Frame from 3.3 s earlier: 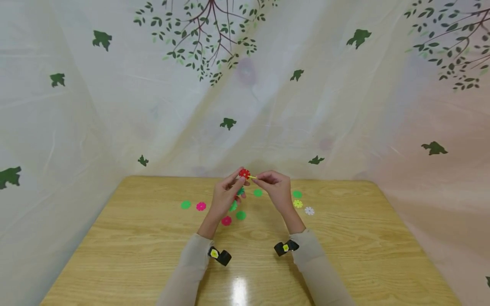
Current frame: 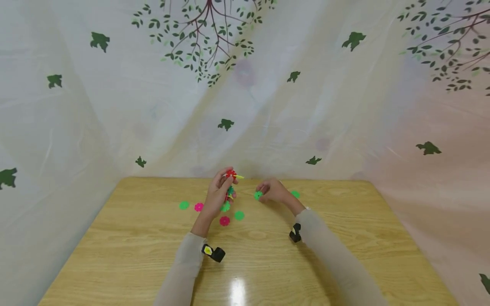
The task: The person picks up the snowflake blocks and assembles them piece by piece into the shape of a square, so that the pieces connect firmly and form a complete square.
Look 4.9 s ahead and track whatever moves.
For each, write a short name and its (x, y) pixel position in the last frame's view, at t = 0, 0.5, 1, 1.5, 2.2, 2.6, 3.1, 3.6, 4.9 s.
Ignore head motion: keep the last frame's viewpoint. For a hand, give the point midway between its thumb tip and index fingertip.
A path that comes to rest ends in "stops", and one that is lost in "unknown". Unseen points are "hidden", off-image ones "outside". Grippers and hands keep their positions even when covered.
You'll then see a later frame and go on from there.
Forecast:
green snowflake block: (258, 196) (258, 192) (254, 179) (251, 177) stops
right hand: (259, 196) (259, 192) (255, 180) (253, 178) stops

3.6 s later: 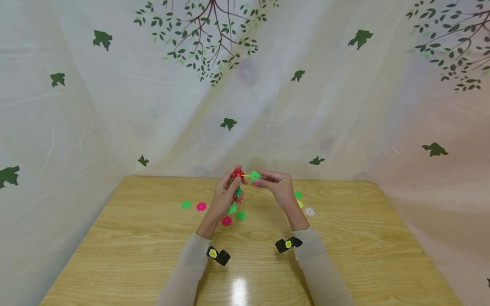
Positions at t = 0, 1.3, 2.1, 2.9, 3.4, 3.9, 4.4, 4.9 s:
multicolored snowflake block chain: (238, 191) (239, 194) (237, 194) (238, 196) (238, 200) (238, 200) (241, 202) (251, 215)
green snowflake block: (255, 177) (252, 177) (250, 177) (250, 180) (250, 185) (251, 184) (255, 187) (265, 200)
left hand: (241, 171) (243, 172) (242, 172) (243, 174) (246, 180) (248, 181) (251, 185) (262, 198)
right hand: (257, 176) (255, 176) (253, 175) (252, 179) (250, 184) (251, 184) (255, 186) (283, 190)

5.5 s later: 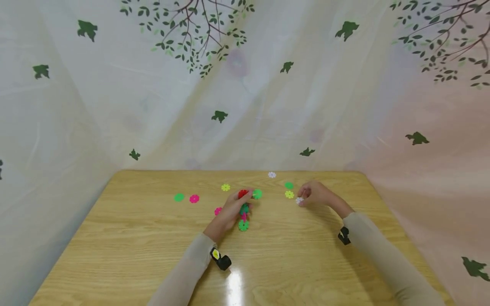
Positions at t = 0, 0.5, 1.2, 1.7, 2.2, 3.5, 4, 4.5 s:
white snowflake block: (299, 201) (293, 198) (262, 189) (259, 189) (257, 190) (259, 194) (258, 195) (254, 195)
right hand: (300, 201) (293, 197) (265, 187) (261, 189) (260, 191) (259, 195) (258, 194) (274, 184)

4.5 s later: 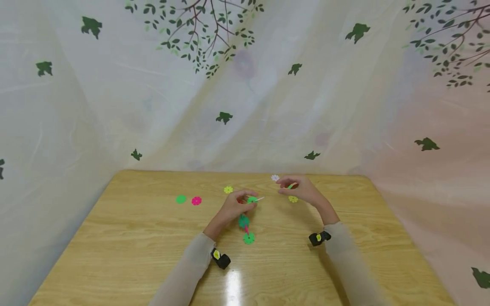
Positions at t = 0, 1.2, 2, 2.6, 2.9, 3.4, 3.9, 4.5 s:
yellow snowflake block: (293, 199) (292, 200) (287, 199) (272, 190) (268, 191) (264, 194) stops
right hand: (278, 187) (293, 200) (288, 198) (274, 189) (269, 188) (266, 191) stops

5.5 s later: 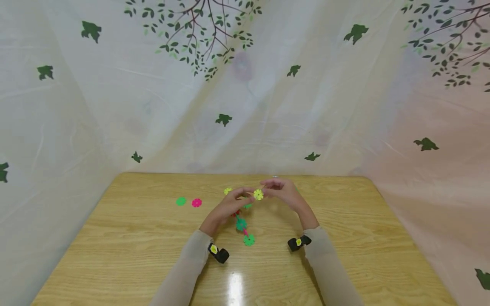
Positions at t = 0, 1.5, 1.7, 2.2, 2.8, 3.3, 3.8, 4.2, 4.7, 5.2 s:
multicolored snowflake block chain: (241, 224) (263, 228) (263, 228) (265, 224) (266, 221) (266, 221) (267, 223) (267, 225) stops
green snowflake block: hidden (293, 191) (293, 192) (284, 192) (269, 188) (263, 188) (261, 192) stops
right hand: (263, 187) (292, 192) (293, 194) (284, 192) (269, 186) (263, 188) (262, 192) (259, 194) stops

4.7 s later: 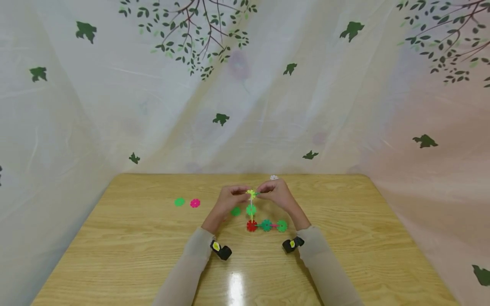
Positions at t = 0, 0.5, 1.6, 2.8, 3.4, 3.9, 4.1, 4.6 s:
white snowflake block: (273, 178) (273, 178) (273, 178) (275, 180) (279, 186) (271, 188) (266, 189) (261, 192)
right hand: (257, 194) (256, 194) (276, 173) (274, 181) (278, 186) (271, 188) (266, 189) (261, 191)

